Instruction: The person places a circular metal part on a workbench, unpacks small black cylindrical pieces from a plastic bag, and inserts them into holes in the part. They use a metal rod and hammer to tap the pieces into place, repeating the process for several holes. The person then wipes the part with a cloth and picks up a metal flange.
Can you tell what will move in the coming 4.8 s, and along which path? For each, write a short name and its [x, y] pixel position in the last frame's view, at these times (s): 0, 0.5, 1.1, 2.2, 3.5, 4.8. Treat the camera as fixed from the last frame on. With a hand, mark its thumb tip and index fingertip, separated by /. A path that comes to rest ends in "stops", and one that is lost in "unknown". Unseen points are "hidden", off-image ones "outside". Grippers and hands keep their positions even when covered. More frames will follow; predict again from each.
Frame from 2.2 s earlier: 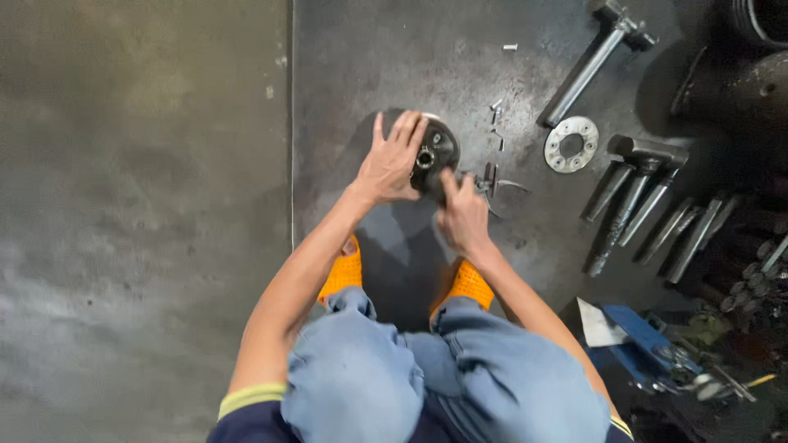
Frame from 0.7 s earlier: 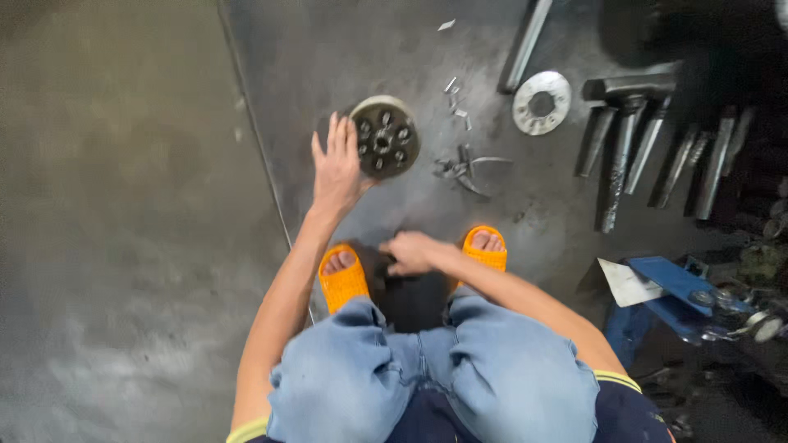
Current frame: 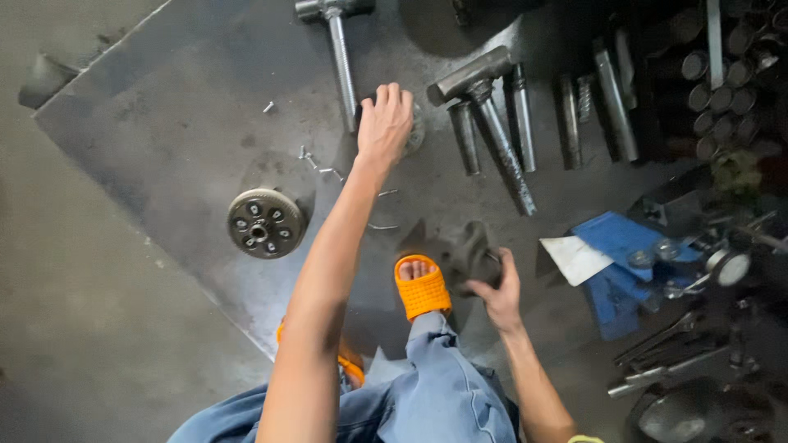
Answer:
flat metal ring plate with holes: [409, 128] [415, 151] [306, 242] [311, 244] [360, 209] [359, 195]
dark cloth rag: [475, 258] [506, 187] [377, 218] [344, 238] [388, 208] [378, 196]
left hand: [398, 125]/[400, 105] [405, 157]/[405, 156] [286, 227]/[290, 235] [299, 233]/[303, 240] [361, 206]/[356, 203] [367, 213]/[361, 208]
right hand: [469, 283]/[486, 257] [502, 206]/[526, 175] [376, 231]/[385, 228] [331, 241]/[340, 241] [372, 214]/[392, 220] [401, 185]/[436, 179]

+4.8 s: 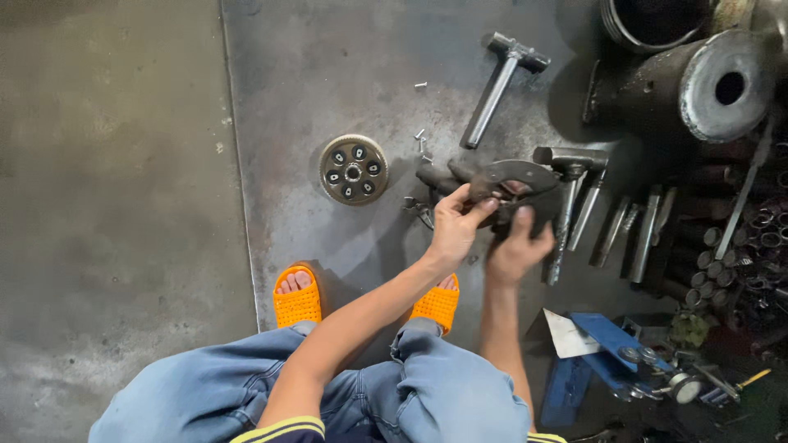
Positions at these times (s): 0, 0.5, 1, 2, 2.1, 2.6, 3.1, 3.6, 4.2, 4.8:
flat metal ring plate with holes: [515, 186] [462, 3] [314, 194] [342, 192] [339, 180] [342, 171] [344, 171] [344, 171] [344, 171] [350, 174]
dark cloth rag: [492, 199] [683, 138] hidden hidden hidden hidden hidden hidden hidden hidden
small silver rivet: [426, 158] [426, 158] [426, 158] [426, 158] [426, 158] [426, 158] [428, 160] [375, 230] hidden hidden
left hand: [498, 205]/[495, 198] [433, 37]/[425, 47] [294, 216]/[301, 212] [330, 202]/[329, 195] [327, 188]/[326, 181] [327, 178]/[318, 169] [314, 185]/[311, 181] [364, 243]/[364, 229] [344, 156]/[347, 153] [349, 154]/[352, 153]
right hand: [528, 199]/[545, 212] [767, 102]/outside outside [384, 196]/[383, 204] [378, 182]/[379, 189] [376, 178]/[392, 174] [428, 169]/[431, 162] [374, 240]/[377, 233] [381, 187]/[393, 168] [361, 168]/[380, 150]

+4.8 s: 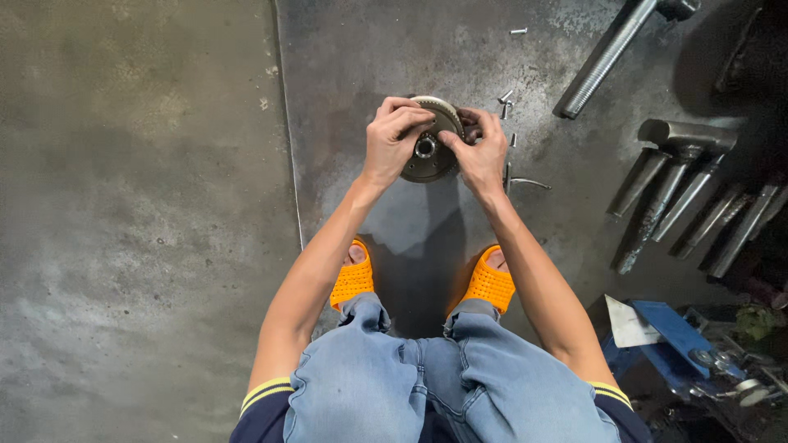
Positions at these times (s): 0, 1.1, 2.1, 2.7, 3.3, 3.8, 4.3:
small silver rivet: hidden [515, 166] [470, 188] [416, 175] [411, 167] [415, 170] [419, 172]
left hand: [431, 125]/[436, 124] [424, 130]/[437, 133] [415, 181]/[398, 136] [414, 182]/[393, 136] [409, 184]/[391, 138] [408, 184]/[395, 139] [420, 193]/[395, 139]
right hand: [438, 138]/[462, 115] [593, 56]/[643, 43] [472, 185]/[480, 180] [419, 182]/[419, 175] [412, 179]/[410, 170] [419, 199]/[413, 180] [455, 188]/[451, 181]

